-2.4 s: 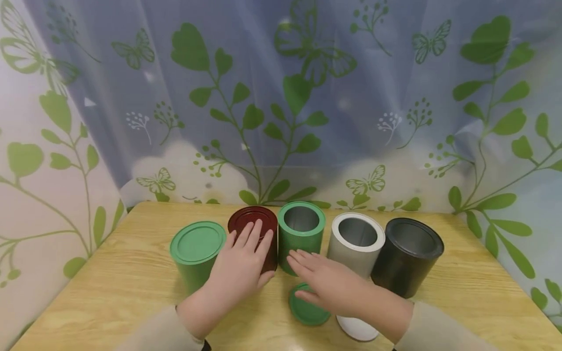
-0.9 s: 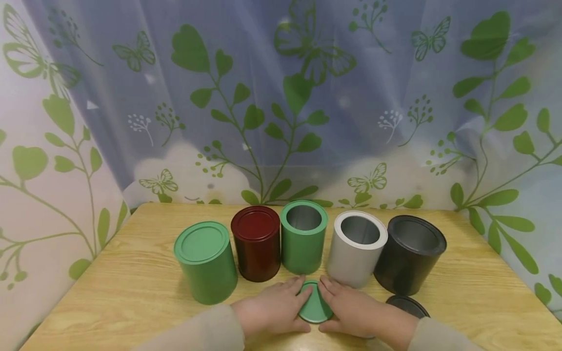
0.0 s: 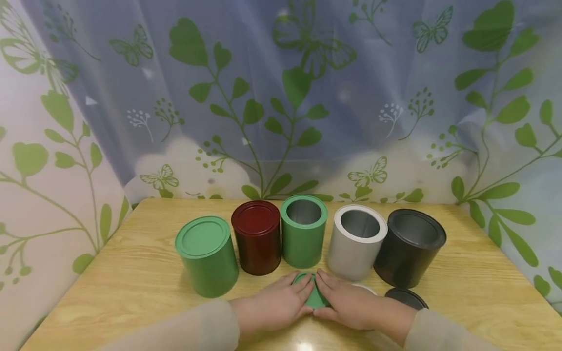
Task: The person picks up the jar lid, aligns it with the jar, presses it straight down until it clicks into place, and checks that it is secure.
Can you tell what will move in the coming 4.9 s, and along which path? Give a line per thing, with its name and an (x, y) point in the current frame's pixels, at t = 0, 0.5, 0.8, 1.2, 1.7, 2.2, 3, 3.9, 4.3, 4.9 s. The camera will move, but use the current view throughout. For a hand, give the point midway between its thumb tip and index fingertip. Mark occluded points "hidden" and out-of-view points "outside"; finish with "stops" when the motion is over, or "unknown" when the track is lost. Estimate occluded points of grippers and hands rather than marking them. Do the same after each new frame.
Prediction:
green round jar lid: (313, 292) (309, 283) (308, 273) (307, 258) (308, 239) (308, 223) (305, 210) stops
left hand: (312, 290) (308, 283) (306, 274) (304, 261) (307, 243) (307, 228) (305, 211) unknown
right hand: (312, 287) (309, 281) (309, 273) (310, 260) (312, 240) (310, 225) (306, 211) stops

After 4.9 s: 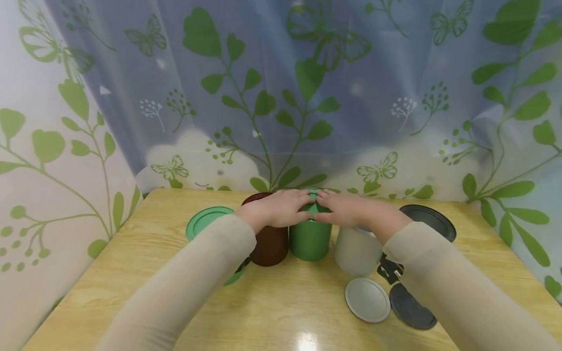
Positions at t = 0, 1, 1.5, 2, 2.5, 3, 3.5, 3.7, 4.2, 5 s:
left hand: (313, 205) (316, 218) (314, 218) (316, 218) (313, 218) (313, 216) (309, 216) (310, 222) (310, 222) (311, 217)
right hand: (312, 205) (314, 212) (312, 213) (314, 211) (317, 211) (316, 212) (318, 215) (315, 217) (315, 217) (320, 216)

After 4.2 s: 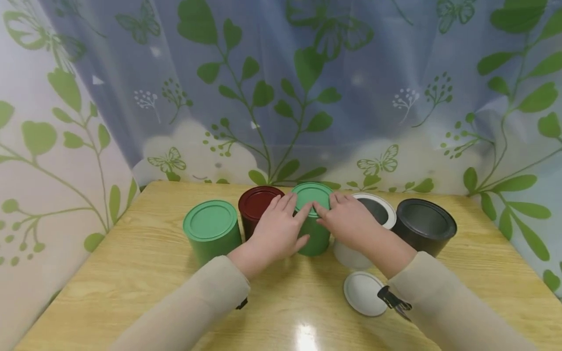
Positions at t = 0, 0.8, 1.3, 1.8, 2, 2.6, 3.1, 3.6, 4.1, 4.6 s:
left hand: (309, 217) (310, 211) (320, 212) (320, 212) (319, 211) (307, 210) (307, 215) (310, 223) (320, 244) (334, 270)
right hand: (314, 212) (319, 211) (318, 210) (318, 208) (318, 208) (315, 209) (315, 215) (325, 224) (335, 252) (351, 279)

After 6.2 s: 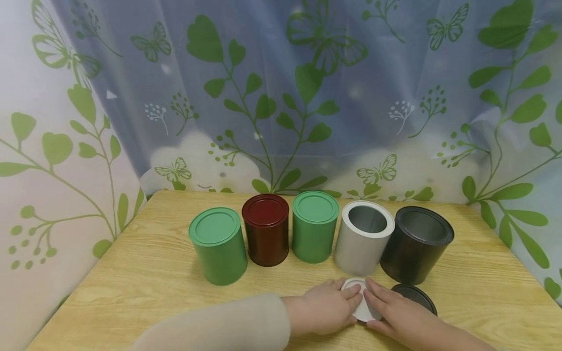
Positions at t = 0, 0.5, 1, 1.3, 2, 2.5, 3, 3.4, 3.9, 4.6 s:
white round jar lid: (362, 299) (362, 285) (366, 264) (368, 255) (369, 234) (367, 218) stops
left hand: (356, 300) (356, 286) (359, 266) (359, 258) (364, 237) (363, 222) (363, 219) (364, 219) (366, 216) (368, 218)
right hand: (359, 300) (361, 288) (366, 270) (368, 261) (369, 239) (365, 224) (364, 221) (365, 222) (365, 218) (362, 218)

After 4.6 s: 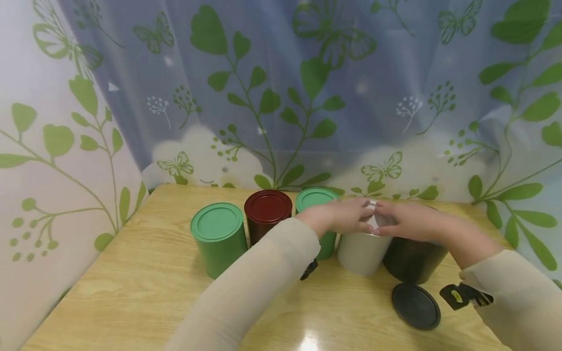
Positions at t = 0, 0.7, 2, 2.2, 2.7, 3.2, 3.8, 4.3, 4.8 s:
left hand: (373, 217) (365, 231) (364, 228) (364, 229) (361, 242) (357, 240) (352, 232) (351, 237) (362, 230)
right hand: (366, 216) (369, 227) (370, 229) (371, 228) (377, 237) (375, 238) (374, 239) (374, 233) (373, 228)

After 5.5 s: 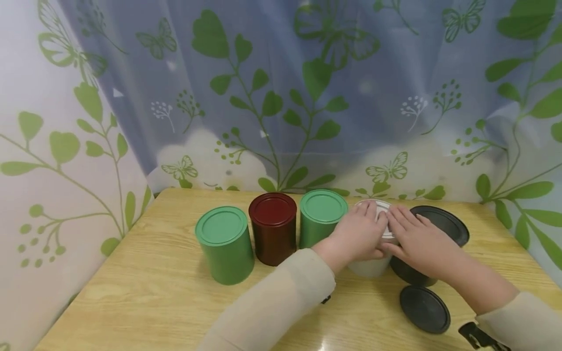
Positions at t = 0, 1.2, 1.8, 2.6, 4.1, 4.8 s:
left hand: (380, 230) (378, 229) (375, 226) (378, 230) (392, 263) (409, 303)
right hand: (378, 228) (379, 231) (378, 230) (378, 230) (396, 258) (412, 295)

